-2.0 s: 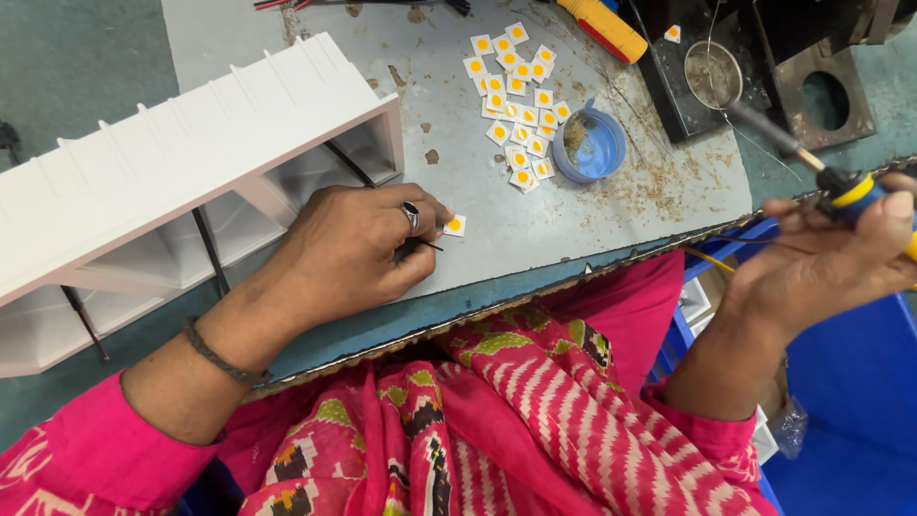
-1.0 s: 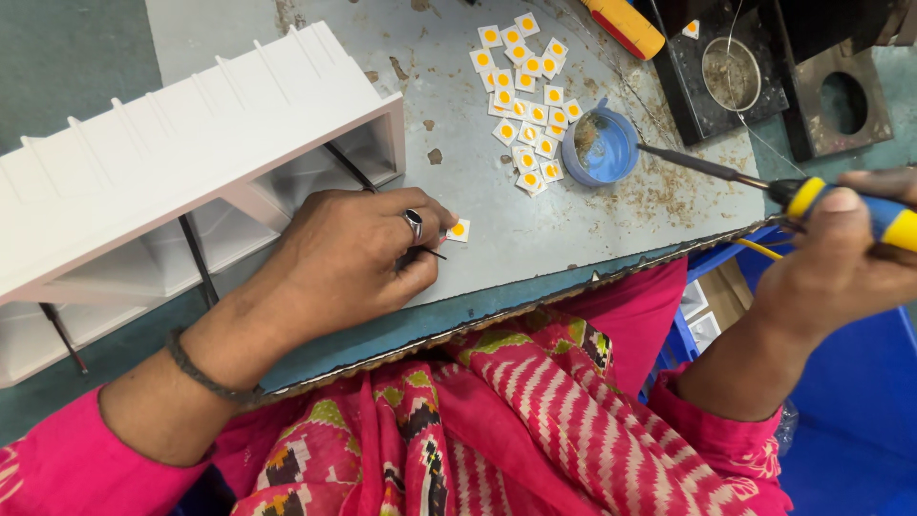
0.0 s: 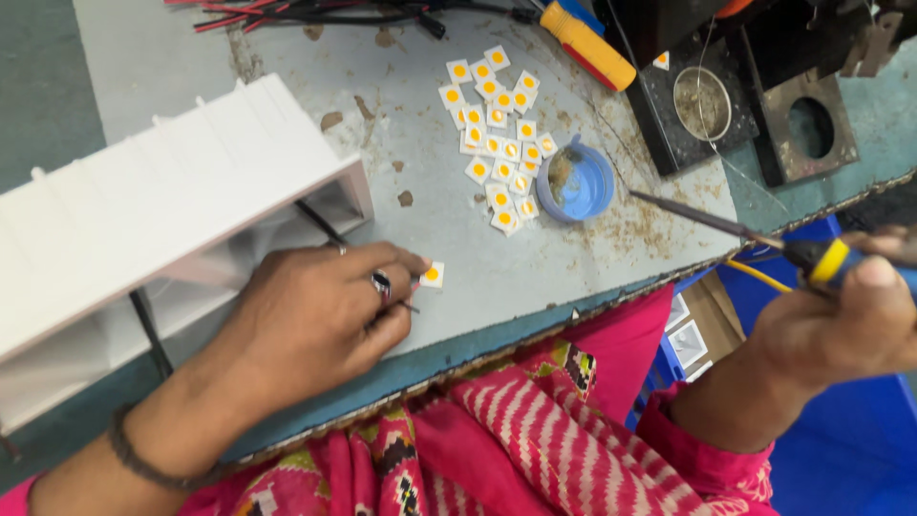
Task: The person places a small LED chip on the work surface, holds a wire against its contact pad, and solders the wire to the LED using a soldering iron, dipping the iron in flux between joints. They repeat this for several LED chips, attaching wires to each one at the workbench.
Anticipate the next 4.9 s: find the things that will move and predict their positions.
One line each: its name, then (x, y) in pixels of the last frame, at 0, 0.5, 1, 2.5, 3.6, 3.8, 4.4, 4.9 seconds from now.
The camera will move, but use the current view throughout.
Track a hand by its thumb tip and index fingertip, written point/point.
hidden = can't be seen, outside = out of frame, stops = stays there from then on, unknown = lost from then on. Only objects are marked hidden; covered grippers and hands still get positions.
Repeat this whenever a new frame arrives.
yellow and blue soldering iron: (828, 261) (826, 227) (810, 224) (790, 184) (823, 243) (805, 258) (787, 270) (790, 271)
right hand: (884, 284)/(871, 270) (877, 229)/(873, 224) (857, 212)/(880, 212) (818, 175)/(838, 181) (863, 233)/(880, 238) (844, 252)/(863, 257) (825, 268)/(842, 267) (823, 267)/(843, 266)

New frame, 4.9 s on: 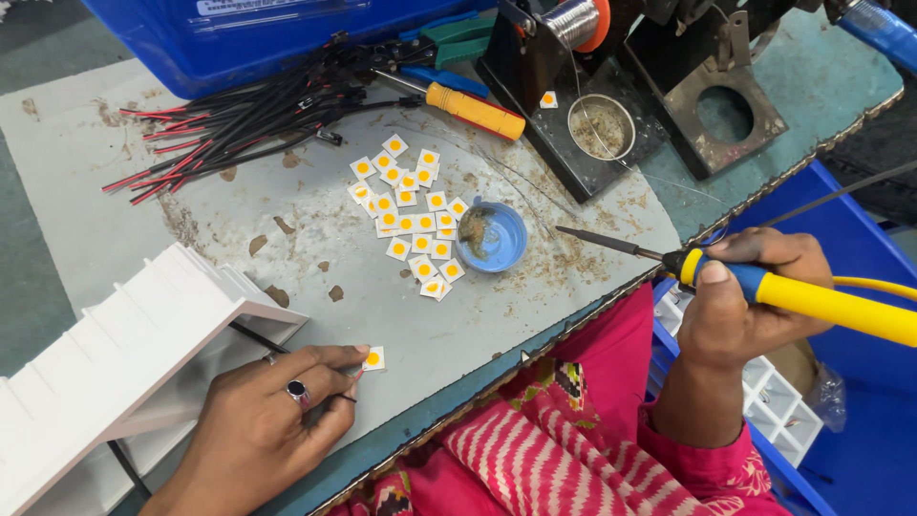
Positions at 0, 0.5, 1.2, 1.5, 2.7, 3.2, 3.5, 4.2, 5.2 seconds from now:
yellow and blue soldering iron: (695, 268) (681, 275) (689, 299) (688, 306) (582, 382) (505, 378) (495, 386) (494, 385) (549, 349)
left hand: (348, 401)/(341, 394) (349, 403)/(338, 399) (347, 410)/(338, 404) (344, 413)/(342, 400) (350, 400)/(354, 376) (352, 392)/(352, 374) (354, 395)/(351, 377) (354, 396)/(350, 380) (349, 396)/(344, 383)
right hand: (718, 260)/(743, 252) (702, 268)/(723, 265) (718, 294)/(751, 285) (714, 301)/(742, 291) (587, 385)/(613, 363) (500, 377)/(529, 351) (491, 385)/(524, 361) (485, 382)/(517, 360) (571, 405)/(588, 320)

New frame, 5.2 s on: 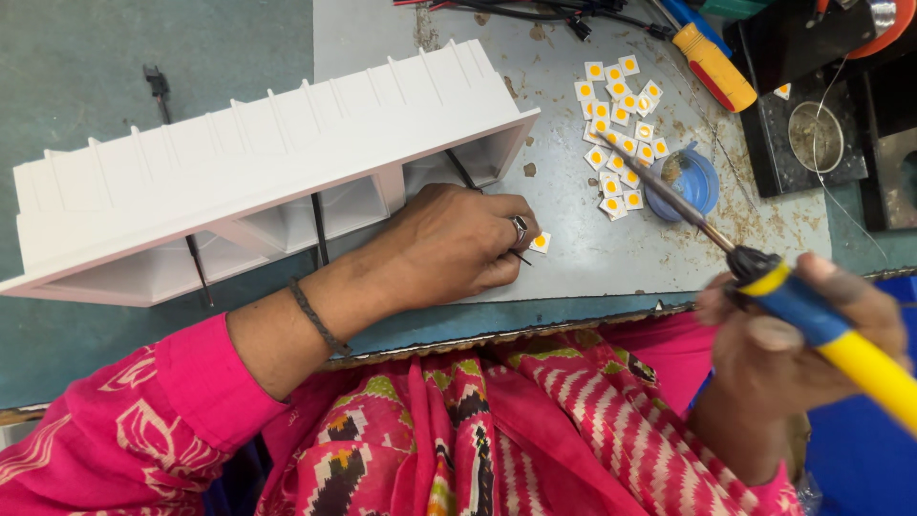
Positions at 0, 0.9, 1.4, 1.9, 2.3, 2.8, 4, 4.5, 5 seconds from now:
yellow and blue soldering iron: (767, 281) (602, 213) (640, 230) (594, 220) (592, 200) (595, 189) (598, 201) (610, 210) (762, 265)
white and yellow LED chip: (540, 241) (549, 259) (540, 269) (524, 263) (523, 252) (519, 246) stops
black two-core cable: (460, 169) (457, 148) (450, 159) (448, 156) (442, 154) (439, 156) (449, 179) (447, 175) (451, 167)
left hand: (512, 260)/(508, 249) (511, 249)/(521, 238) (507, 262)/(512, 250) (502, 262)/(510, 252) (506, 271)/(518, 259) (504, 268)/(503, 250) (500, 267)/(496, 259) (492, 266)/(493, 251) (498, 258)/(498, 246)
right hand: (782, 331)/(819, 270) (529, 266)/(569, 232) (559, 278)/(613, 249) (529, 273)/(567, 245) (529, 250)/(569, 221) (530, 246)/(574, 213) (526, 253)/(576, 215) (541, 255)/(587, 220) (786, 320)/(789, 262)

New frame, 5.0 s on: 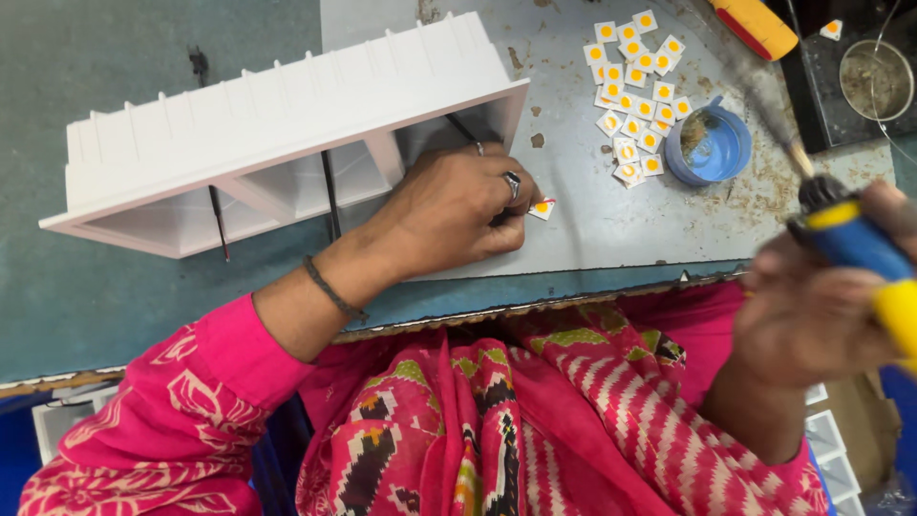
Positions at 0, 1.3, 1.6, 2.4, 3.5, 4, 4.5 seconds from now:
yellow and blue soldering iron: (832, 216) (687, 248) (673, 246) (696, 246) (873, 268) (819, 159) (882, 217)
white three-compartment light housing: (291, 136) (291, 136) (291, 136) (291, 136) (313, 124) (269, 108) (266, 139)
black two-core cable: (463, 129) (463, 123) (463, 124) (458, 123) (512, 70) stops
black two-core cable: (331, 193) (331, 193) (331, 193) (331, 193) (331, 193) (331, 193) (344, 130)
left hand: (513, 224)/(513, 211) (508, 218)/(507, 211) (507, 217)/(503, 209) (508, 215)/(504, 203) (335, 154)/(363, 74) (361, 197)/(373, 139) (416, 122)/(421, 113)
right hand: (864, 281)/(870, 212) (698, 257)/(739, 237) (687, 253)/(723, 228) (701, 264)/(727, 243) outside/(883, 289) (914, 262)/(828, 239) (893, 277)/(847, 261)

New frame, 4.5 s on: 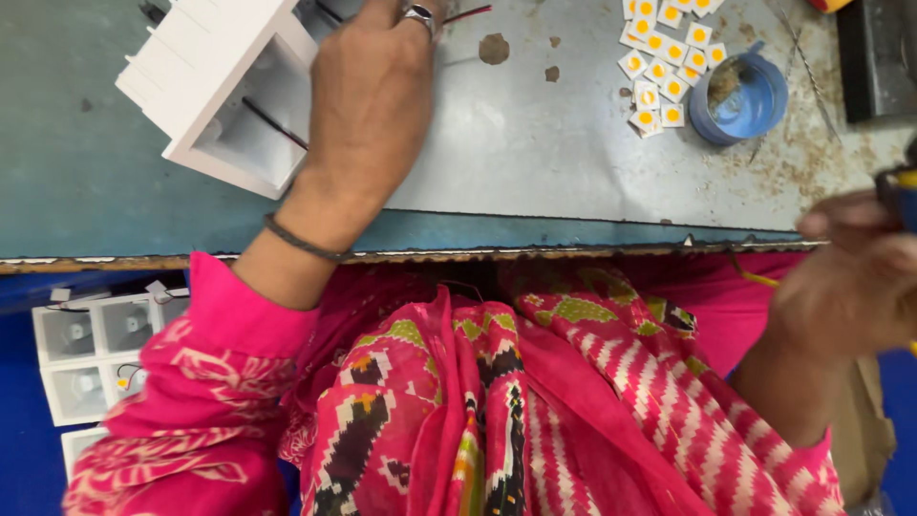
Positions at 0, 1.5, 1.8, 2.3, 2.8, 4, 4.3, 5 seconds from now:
yellow and blue soldering iron: (903, 193) (707, 44) (713, 36) (705, 42) (707, 38) (742, 55) (738, 55) (775, 15)
white three-compartment light housing: (265, 43) (344, 7) stops
blue flux cup: (738, 99) (585, 106) (580, 105) (568, 109) (566, 105) (581, 108) (575, 110) (596, 96)
black two-core cable: (332, 14) (497, 90) (507, 93) (505, 100) (504, 101) (511, 62) stops
left hand: (418, 36)/(425, 26) (508, 95)/(496, 94) (514, 97)/(496, 98) (514, 103)/(494, 105) (510, 103)/(493, 103) (505, 73)/(492, 84) stops
right hand: (902, 258)/(857, 240) (541, 131)/(650, 55) (538, 137)/(654, 58) (530, 150)/(645, 64) (530, 147)/(648, 57) (546, 150)/(686, 70) (544, 153)/(682, 71) (557, 149)/(731, 43)

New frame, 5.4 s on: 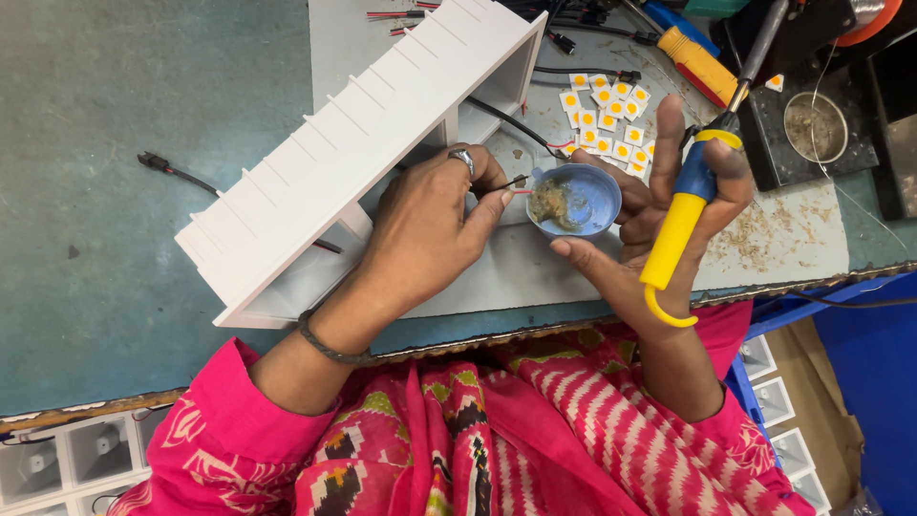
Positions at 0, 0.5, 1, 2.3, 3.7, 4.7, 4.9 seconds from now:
yellow and blue soldering iron: (718, 140) (724, 133) (730, 135) (780, 183) (707, 191) (621, 208) (617, 208)
blue flux cup: (575, 199) (580, 195) (583, 194) (709, 207) stops
white and yellow LED chip: hidden hidden hidden hidden (584, 238) (529, 257) (525, 257)
black two-core cable: (507, 183) (506, 185) (507, 175) (401, 174) (408, 180) (424, 190) (422, 189)
left hand: (504, 197)/(488, 191) (500, 196)/(489, 184) (505, 188)/(488, 191) (507, 215)/(492, 208) (494, 238)/(483, 230) (496, 271)/(488, 258) (494, 272)/(486, 258)
right hand: (551, 251)/(696, 166) (559, 238)/(710, 155) (560, 236)/(712, 159) (653, 228)/(732, 198) (591, 249)/(669, 208) (528, 271)/(588, 229) (540, 268)/(582, 230)

